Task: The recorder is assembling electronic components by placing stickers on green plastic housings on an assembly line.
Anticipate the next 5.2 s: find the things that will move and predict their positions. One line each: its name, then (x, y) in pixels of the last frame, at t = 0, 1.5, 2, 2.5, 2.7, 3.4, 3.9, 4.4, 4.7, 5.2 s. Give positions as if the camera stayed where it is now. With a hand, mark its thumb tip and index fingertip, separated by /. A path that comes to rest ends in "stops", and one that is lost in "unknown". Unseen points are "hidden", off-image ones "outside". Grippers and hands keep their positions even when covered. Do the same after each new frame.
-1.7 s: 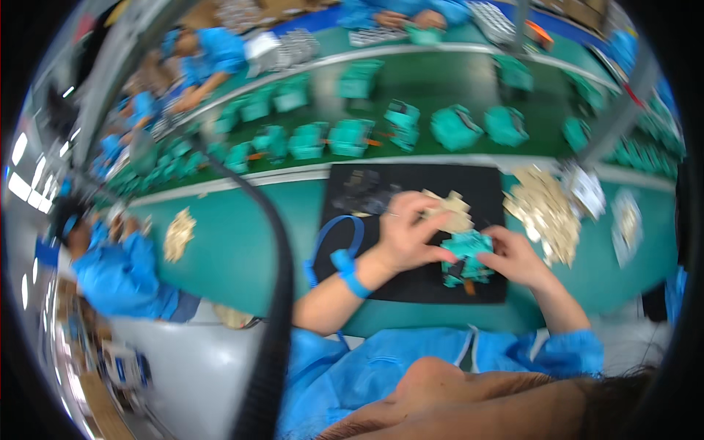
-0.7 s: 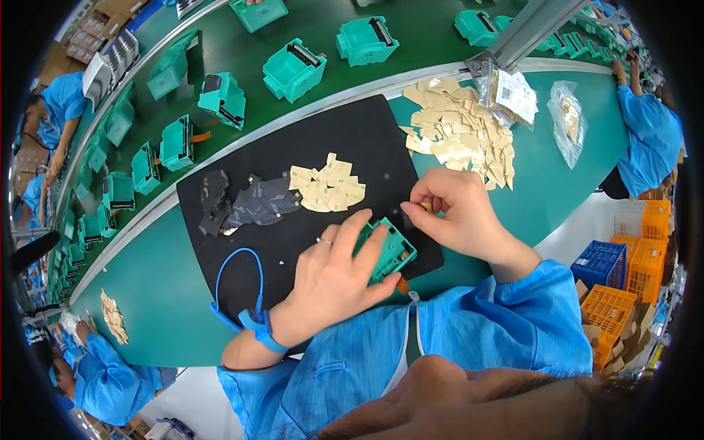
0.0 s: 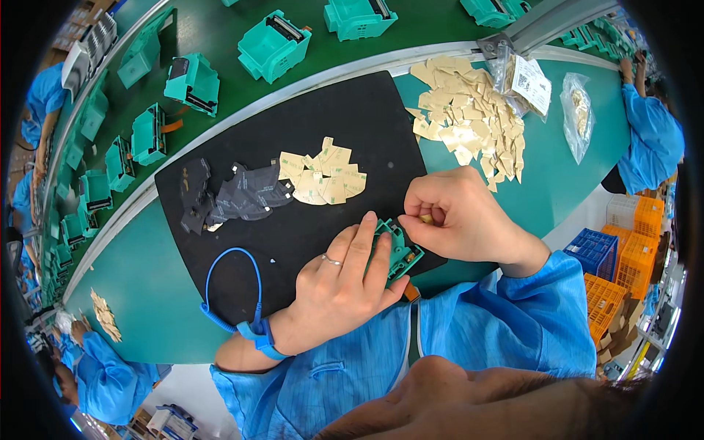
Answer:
green plastic housing: (396, 251) (401, 243) (401, 240) (415, 254) (417, 259) (416, 261) (399, 256) (380, 10) (356, 13) (356, 13)
black adhesive sticker: (426, 218) (427, 210) (422, 225) (415, 243) (409, 256) (410, 263) (387, 252) (381, 0) hidden hidden
left hand: (392, 272)/(380, 238) (397, 265)/(389, 227) (393, 265)/(391, 221) (389, 269)/(390, 243) (392, 272)/(385, 254) (394, 274)/(386, 266) (386, 265)/(375, 248) (369, 234)/(356, 200) (364, 233)/(359, 207) (362, 225)/(354, 206)
right hand: (405, 219)/(421, 218) (411, 213)/(422, 209) (405, 211)/(416, 208) (415, 229)/(413, 207) (413, 245)/(416, 225) (418, 250)/(426, 227) (411, 264)/(412, 204) (369, 22)/outside (356, 97)/(352, 63) (343, 180)/(340, 168)

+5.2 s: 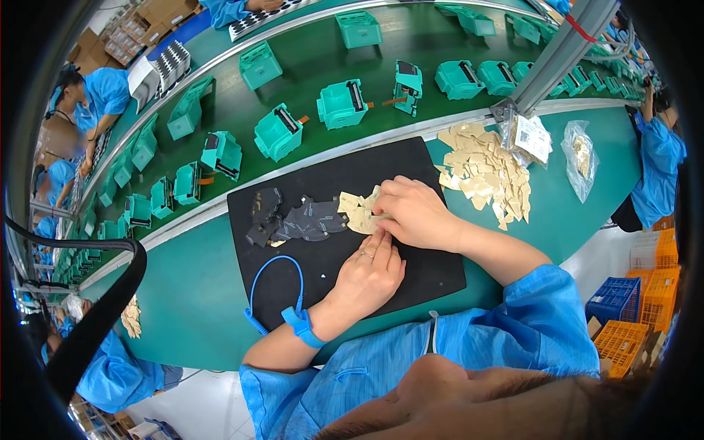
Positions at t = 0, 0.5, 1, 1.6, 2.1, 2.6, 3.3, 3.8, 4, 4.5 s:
green plastic housing: (496, 77) (496, 77) (496, 77) (496, 77) (496, 77) (496, 77) (496, 77) (496, 77) (496, 77) (476, 84)
black adhesive sticker: (376, 218) (380, 223) (389, 220) (400, 217) (420, 219) (420, 220) (424, 235) (413, 227) (409, 222) (396, 203)
tan backing paper: hidden hidden hidden hidden (426, 223) hidden hidden (445, 211) hidden hidden
left hand: (396, 263)/(391, 245) (379, 233)/(376, 217) (380, 233)/(383, 224) (392, 228)/(396, 222) (411, 227)/(413, 223) (415, 232)/(415, 225) (422, 243)/(422, 238) (417, 245)/(414, 240) (406, 235)/(405, 224) (394, 218)/(395, 205)
right hand: (383, 224)/(381, 214) (381, 221)/(390, 220) (399, 234)/(390, 224) (447, 168)/(449, 170) (430, 219)/(430, 215) (425, 223)/(428, 221) (430, 235)/(432, 229) (456, 201)/(457, 201) (483, 172)/(486, 170) (479, 99)/(479, 91)

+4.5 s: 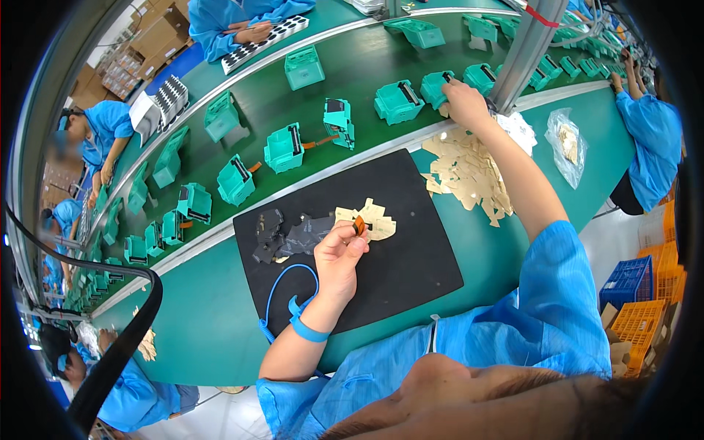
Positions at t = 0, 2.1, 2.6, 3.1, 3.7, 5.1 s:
green plastic housing: (438, 89) (429, 235) (431, 228) (435, 225) (461, 199) (474, 199)
black adhesive sticker: (361, 225) (444, 231) (445, 232) (445, 228) (445, 234) (453, 239)
left hand: (358, 241)/(361, 227) (423, 277)/(417, 246) (426, 274)/(421, 242) (426, 272)/(425, 239) (436, 269)/(431, 235) (447, 273)/(437, 247)
right hand: (448, 103)/(448, 95) (431, 232)/(436, 229) (433, 234)/(439, 231) (435, 231)/(440, 229) (449, 226)/(444, 223) (457, 236)/(468, 226)

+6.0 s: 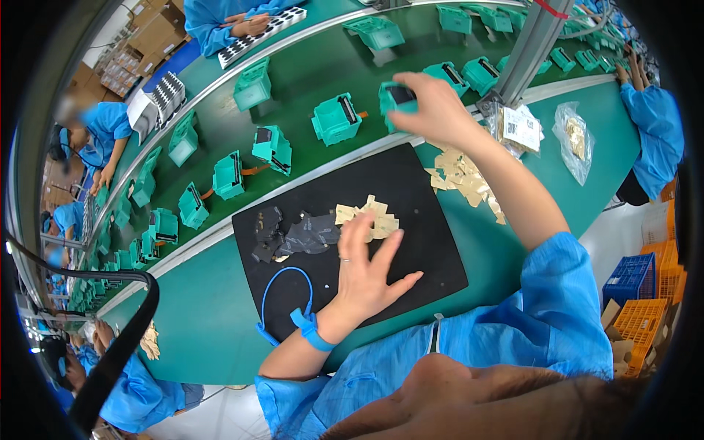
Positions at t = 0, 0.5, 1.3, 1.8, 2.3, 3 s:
green plastic housing: (398, 104) (383, 111) stops
tan-backed sticker: hidden (389, 224) (409, 217) (398, 218) hidden hidden
left hand: (411, 274)/(402, 230) (419, 270)/(418, 251) (402, 229)/(402, 220) (400, 226)/(401, 224) stops
right hand: (396, 121)/(397, 85) (401, 220)/(393, 215) (409, 221)/(419, 209) (413, 227)/(405, 217) (415, 229)/(413, 223) (419, 228)/(416, 225)

